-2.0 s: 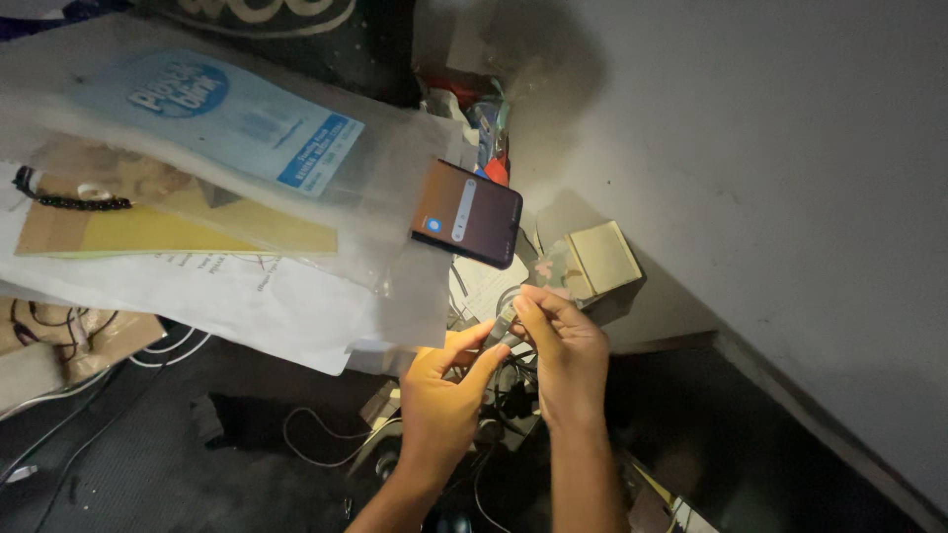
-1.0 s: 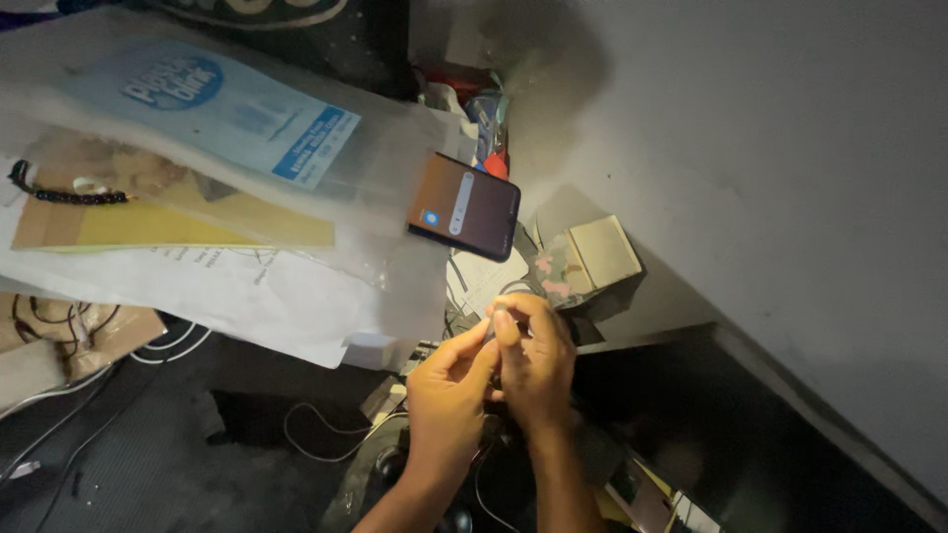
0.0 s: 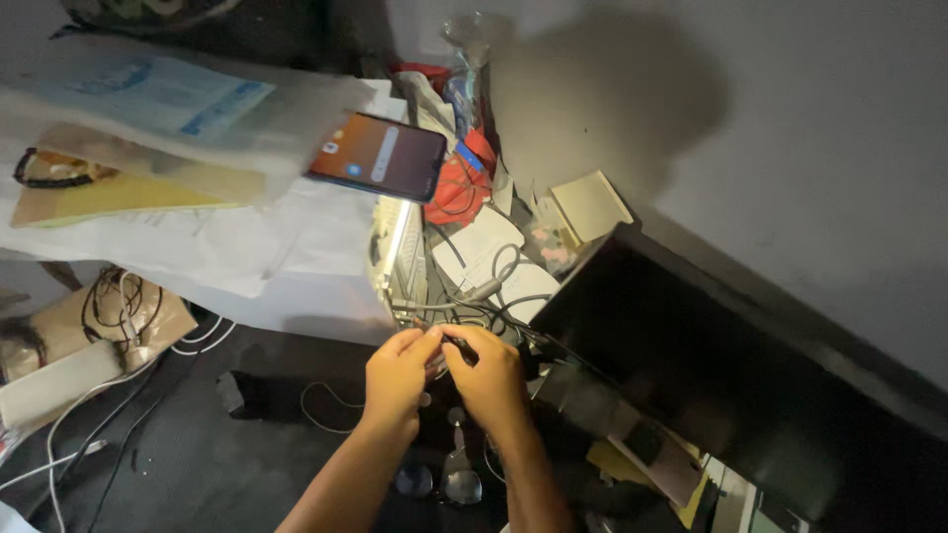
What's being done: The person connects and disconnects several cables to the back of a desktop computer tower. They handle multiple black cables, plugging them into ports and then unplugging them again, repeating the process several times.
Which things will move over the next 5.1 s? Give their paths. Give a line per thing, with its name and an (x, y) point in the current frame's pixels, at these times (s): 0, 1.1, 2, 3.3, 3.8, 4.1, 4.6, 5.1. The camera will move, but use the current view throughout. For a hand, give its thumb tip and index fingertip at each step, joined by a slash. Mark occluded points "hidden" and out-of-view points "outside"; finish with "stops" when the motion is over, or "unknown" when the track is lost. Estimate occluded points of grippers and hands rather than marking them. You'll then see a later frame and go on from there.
black USB cable: (461, 348) (448, 318) (442, 314) (447, 320) (440, 315) (438, 317) (420, 314) (420, 314)
left hand: (434, 333)/(437, 338) (397, 338)/(390, 328) (391, 342)/(379, 321) (389, 343)/(384, 326) (398, 341)/(390, 326) (390, 344)/(387, 329) (405, 352)/(404, 344) (404, 356)/(413, 352)
right hand: (447, 343)/(445, 324) (438, 302)/(437, 299) (436, 306)/(435, 302) (442, 295)/(436, 307) (431, 295)/(428, 307) (427, 311)/(428, 306) (472, 350)/(474, 341) (453, 385)/(453, 373)

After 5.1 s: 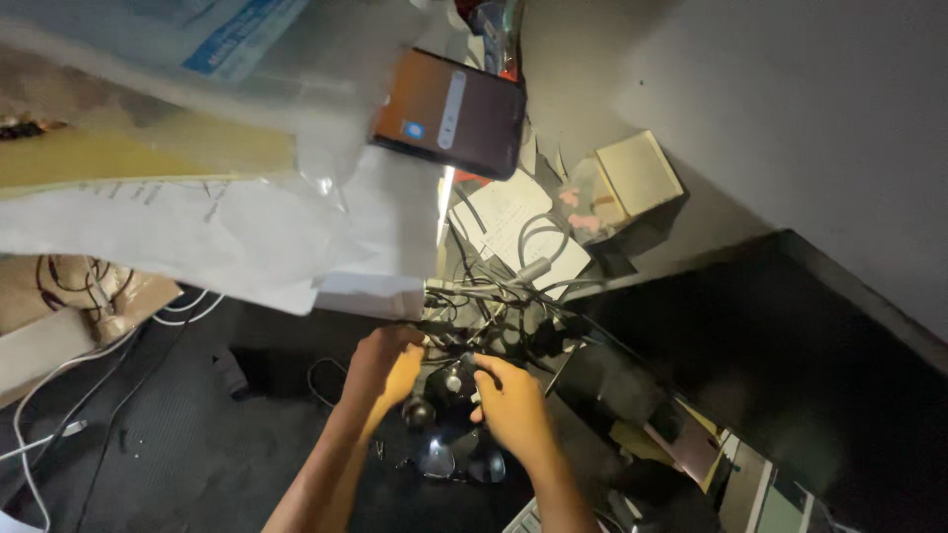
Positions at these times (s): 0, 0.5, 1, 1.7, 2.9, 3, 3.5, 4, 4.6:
second black connector cable: hidden (443, 336) (434, 333) (484, 313) (471, 319) (469, 317) (446, 315) stops
left hand: (415, 337)/(425, 331) (423, 355)/(413, 346) (420, 356)/(419, 342) (424, 360)/(431, 337) (413, 341)/(413, 339) (416, 336)/(416, 337) (413, 333)/(408, 321) stops
right hand: (476, 374)/(473, 358) (458, 340)/(453, 329) (450, 339)/(444, 328) (507, 306)/(494, 292) (482, 322)/(485, 311) (478, 319)/(484, 310) (456, 313)/(455, 302) stops

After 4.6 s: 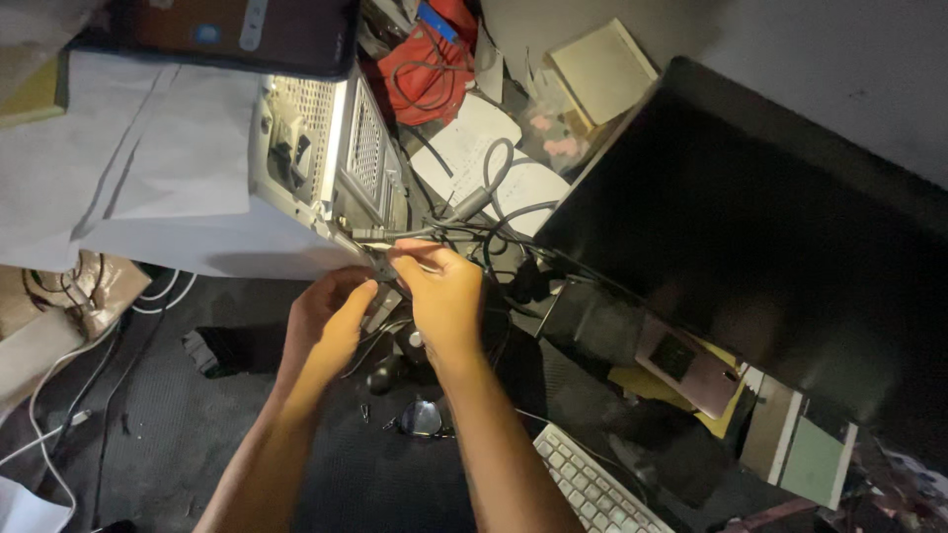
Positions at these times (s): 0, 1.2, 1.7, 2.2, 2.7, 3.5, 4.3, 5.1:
second black connector cable: (385, 265) (393, 267) (396, 265) (391, 259) (395, 259) (412, 262) stops
right hand: (396, 258)/(395, 247) (405, 252)/(434, 242) (400, 259)/(427, 244) (396, 243)/(452, 235) (403, 255)/(454, 248) (419, 273)/(423, 263) (428, 262)/(421, 251) (423, 255)/(442, 264)

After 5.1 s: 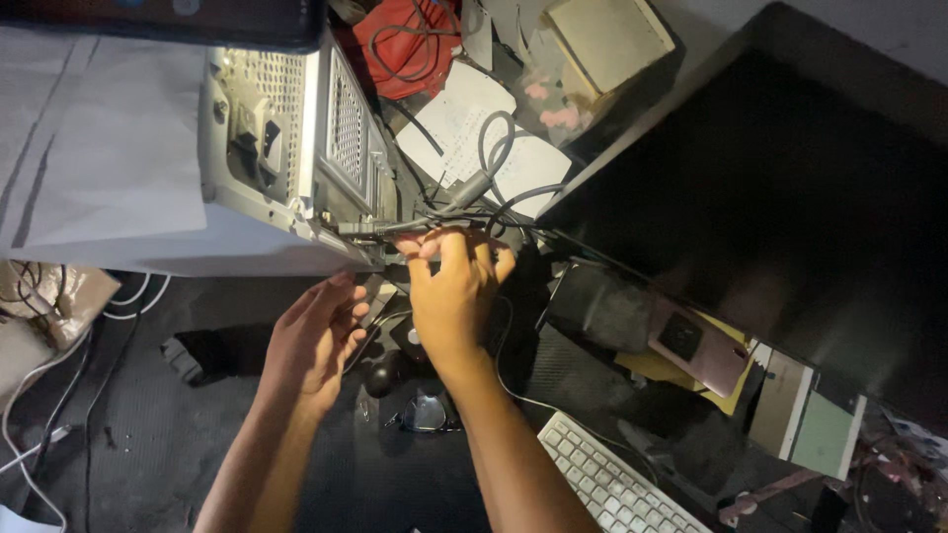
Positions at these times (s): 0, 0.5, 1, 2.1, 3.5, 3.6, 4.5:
right hand: (405, 242)/(427, 251) (403, 244)/(424, 266) (427, 264)/(426, 243) (394, 242)/(392, 235) (400, 249)/(399, 241) (399, 246)/(396, 239) (456, 262)/(460, 249)

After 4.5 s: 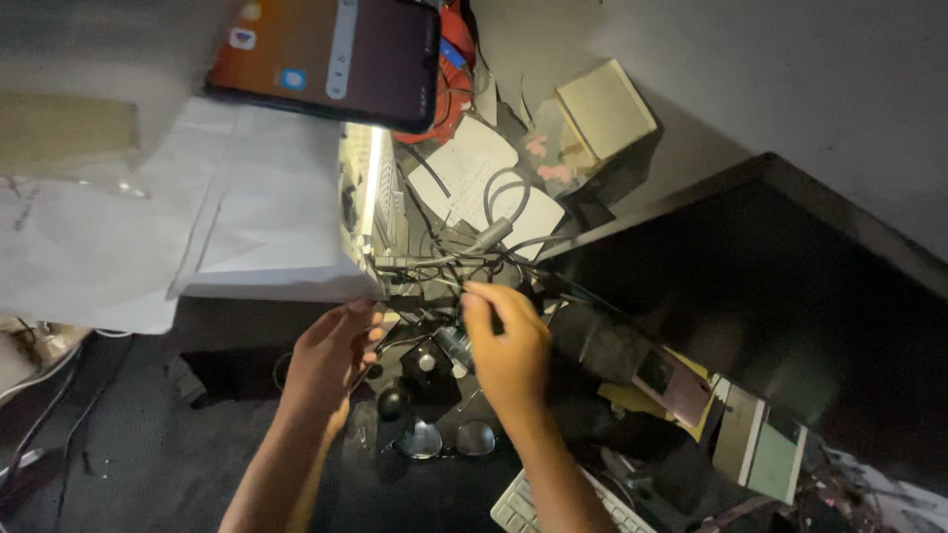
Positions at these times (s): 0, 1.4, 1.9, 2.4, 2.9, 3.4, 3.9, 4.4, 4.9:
thick black power cable: hidden (487, 235) (485, 205) (498, 205) (493, 190) (486, 164) (494, 163) (407, 208) (397, 196)
left hand: (361, 309)/(370, 313) (472, 248)/(476, 207) (477, 199)/(481, 193) (511, 220)/(490, 212) (505, 209)/(473, 196) (496, 184)/(468, 153) (408, 246)/(434, 223) (347, 288)/(375, 292) (337, 277)/(370, 295)
right hand: (473, 300)/(476, 289) (495, 288)/(507, 283) (522, 280)/(532, 271) (505, 274)/(517, 255) (505, 286)/(513, 271) (535, 234)/(497, 220) (532, 176)/(509, 148) (431, 226)/(433, 207) (428, 214)/(427, 196)

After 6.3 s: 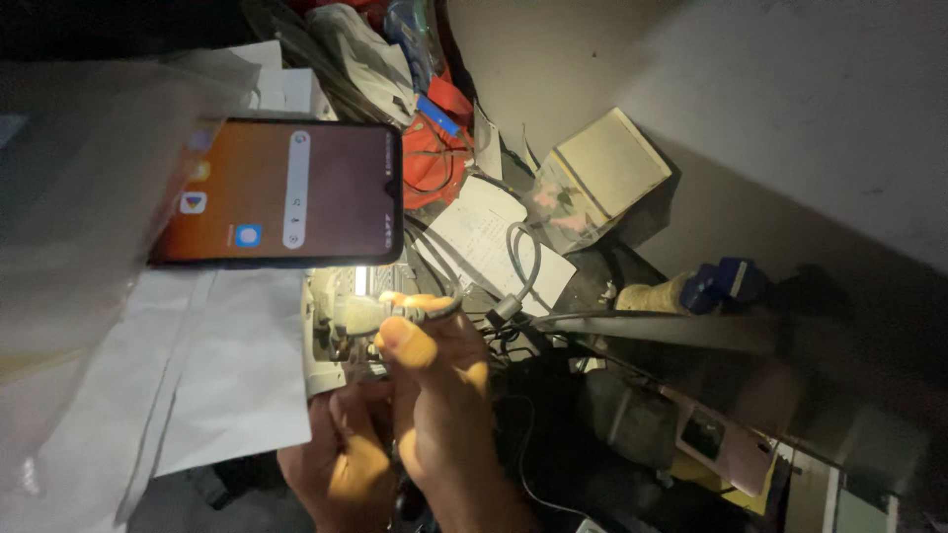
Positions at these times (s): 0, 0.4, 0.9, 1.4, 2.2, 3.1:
thick black power cable: (382, 314) (363, 319) (377, 311) (359, 330) (358, 305) (344, 325)
left hand: (347, 384)/(369, 383) (334, 394)/(364, 402) (271, 391)/(246, 363) (310, 373)/(242, 322) (318, 379)/(235, 315) (266, 450)/(225, 329)
right hand: (397, 331)/(394, 309) (379, 338)/(381, 309) (416, 324)/(401, 304) (383, 335)/(392, 319) (377, 309)/(377, 299) (357, 346)/(364, 304)

